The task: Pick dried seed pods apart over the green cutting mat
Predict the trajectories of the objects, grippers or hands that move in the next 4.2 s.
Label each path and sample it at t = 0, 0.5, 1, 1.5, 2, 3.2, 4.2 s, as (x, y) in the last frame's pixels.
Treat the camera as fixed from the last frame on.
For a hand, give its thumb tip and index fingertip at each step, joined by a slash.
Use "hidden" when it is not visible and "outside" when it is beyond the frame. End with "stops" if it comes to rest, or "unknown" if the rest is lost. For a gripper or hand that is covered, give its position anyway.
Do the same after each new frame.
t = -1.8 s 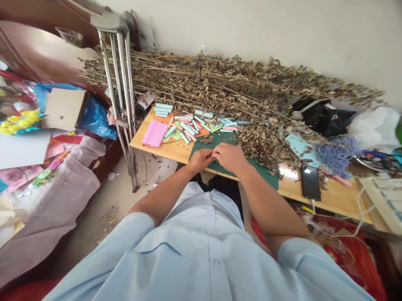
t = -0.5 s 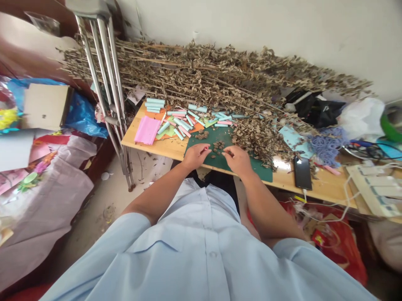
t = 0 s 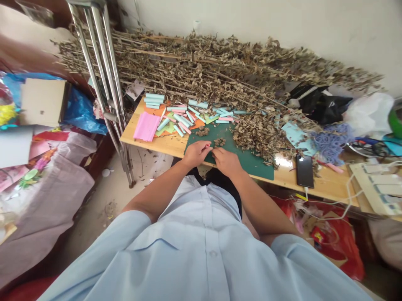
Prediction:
right hand: (215, 156)/(210, 152) (217, 143)/(215, 139) (210, 142)/(209, 139) (209, 144)/(209, 141) (210, 148)/(209, 138) (209, 147)/(205, 143) (208, 145)/(208, 148)

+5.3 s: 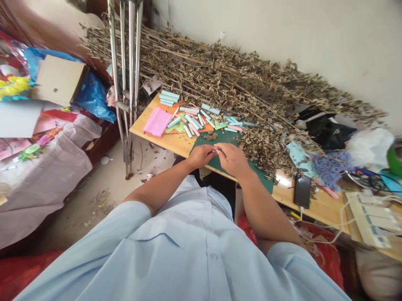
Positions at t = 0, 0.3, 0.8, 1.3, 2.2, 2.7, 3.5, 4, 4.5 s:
right hand: (220, 151)/(214, 147) (221, 154)/(214, 149) (223, 154)/(219, 145) (220, 158)/(211, 149) (224, 158)/(224, 157) (221, 152)/(220, 150) (220, 150)/(216, 152) (218, 152)/(215, 153) (220, 150)/(215, 145)

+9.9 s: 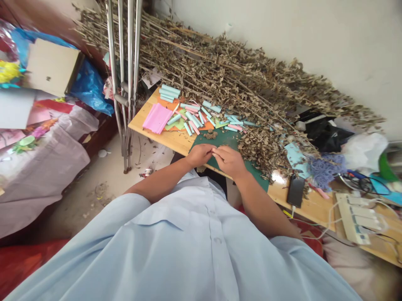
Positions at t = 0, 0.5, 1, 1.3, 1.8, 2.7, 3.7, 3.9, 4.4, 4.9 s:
right hand: (216, 154)/(210, 151) (214, 154)/(211, 147) (216, 152)/(212, 150) (215, 156)/(212, 148) (228, 154)/(226, 151) (220, 150)/(218, 151) (220, 151)/(216, 151) (218, 151)/(216, 148) (216, 151)/(214, 153) (217, 150)/(216, 152)

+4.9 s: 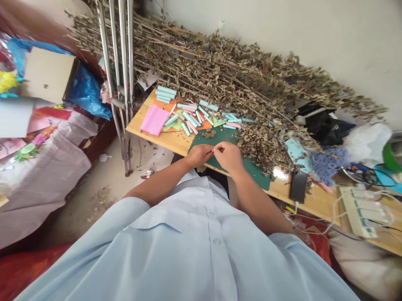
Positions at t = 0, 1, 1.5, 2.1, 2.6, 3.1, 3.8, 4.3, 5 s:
right hand: (216, 150)/(214, 151) (215, 151)/(212, 150) (216, 151)/(211, 146) (232, 149)/(231, 144) (228, 149)/(226, 146) (216, 150)/(214, 151) (217, 151)/(213, 153) (215, 150)/(211, 145) (214, 151)/(209, 144)

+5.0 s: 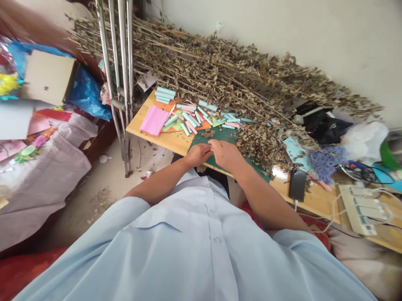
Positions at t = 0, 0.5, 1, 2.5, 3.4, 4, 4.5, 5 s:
right hand: (213, 150)/(208, 144) (216, 151)/(215, 141) (214, 151)/(208, 142) (218, 151)/(212, 143) (223, 151)/(220, 146) (225, 149)/(223, 148) (216, 149)/(214, 149) (216, 149)/(213, 150)

